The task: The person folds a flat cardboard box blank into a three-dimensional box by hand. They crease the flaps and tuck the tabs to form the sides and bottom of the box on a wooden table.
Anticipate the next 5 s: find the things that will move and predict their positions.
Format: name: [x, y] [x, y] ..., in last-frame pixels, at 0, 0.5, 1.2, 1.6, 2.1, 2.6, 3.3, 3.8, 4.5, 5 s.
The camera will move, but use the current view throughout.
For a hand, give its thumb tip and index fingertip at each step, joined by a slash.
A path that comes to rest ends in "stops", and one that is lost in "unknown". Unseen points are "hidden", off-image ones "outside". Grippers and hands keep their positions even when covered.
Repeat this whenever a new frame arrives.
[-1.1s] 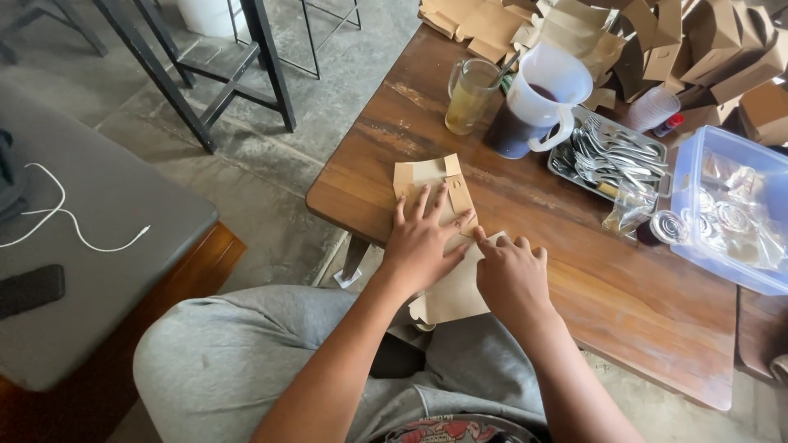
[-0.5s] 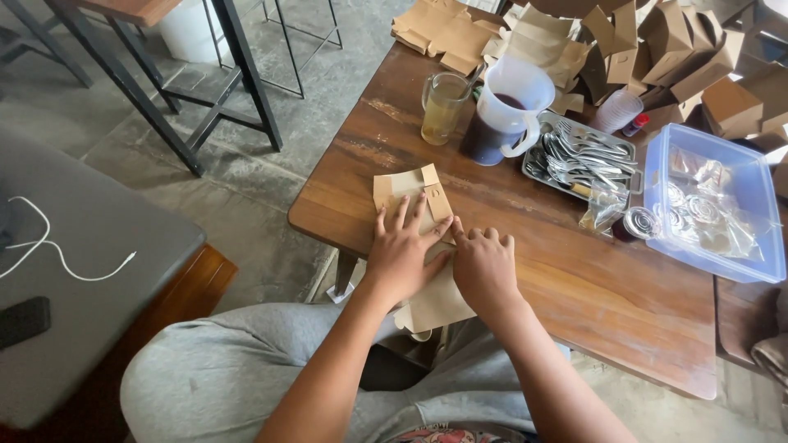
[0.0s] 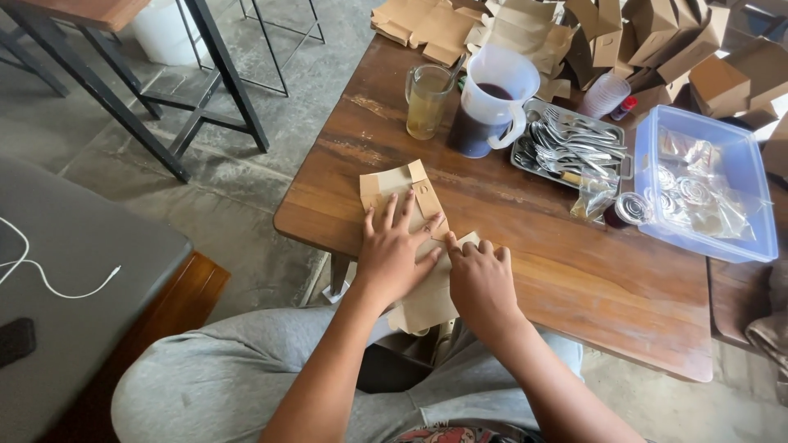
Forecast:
flat brown cardboard box blank: [419, 247] [418, 247] [419, 245] [421, 240] [423, 235] [417, 236] [408, 241] [394, 219] [403, 203] [407, 201]
left hand: [438, 251]/[442, 220] [439, 251]/[441, 219] [439, 252]/[442, 218] [438, 249]/[442, 213] [442, 248]/[447, 208] [442, 244]/[444, 208] [357, 253]/[385, 240] [390, 237]/[387, 237] [393, 218]/[386, 197] [389, 209]/[385, 195]
right hand: [462, 271]/[451, 238] [460, 277]/[451, 246] [455, 252]/[446, 237] [460, 247]/[451, 241] [473, 272]/[457, 240] [457, 250]/[447, 222] [427, 247]/[432, 210] [420, 199]/[405, 173] [406, 234]/[404, 231] [431, 247]/[403, 231]

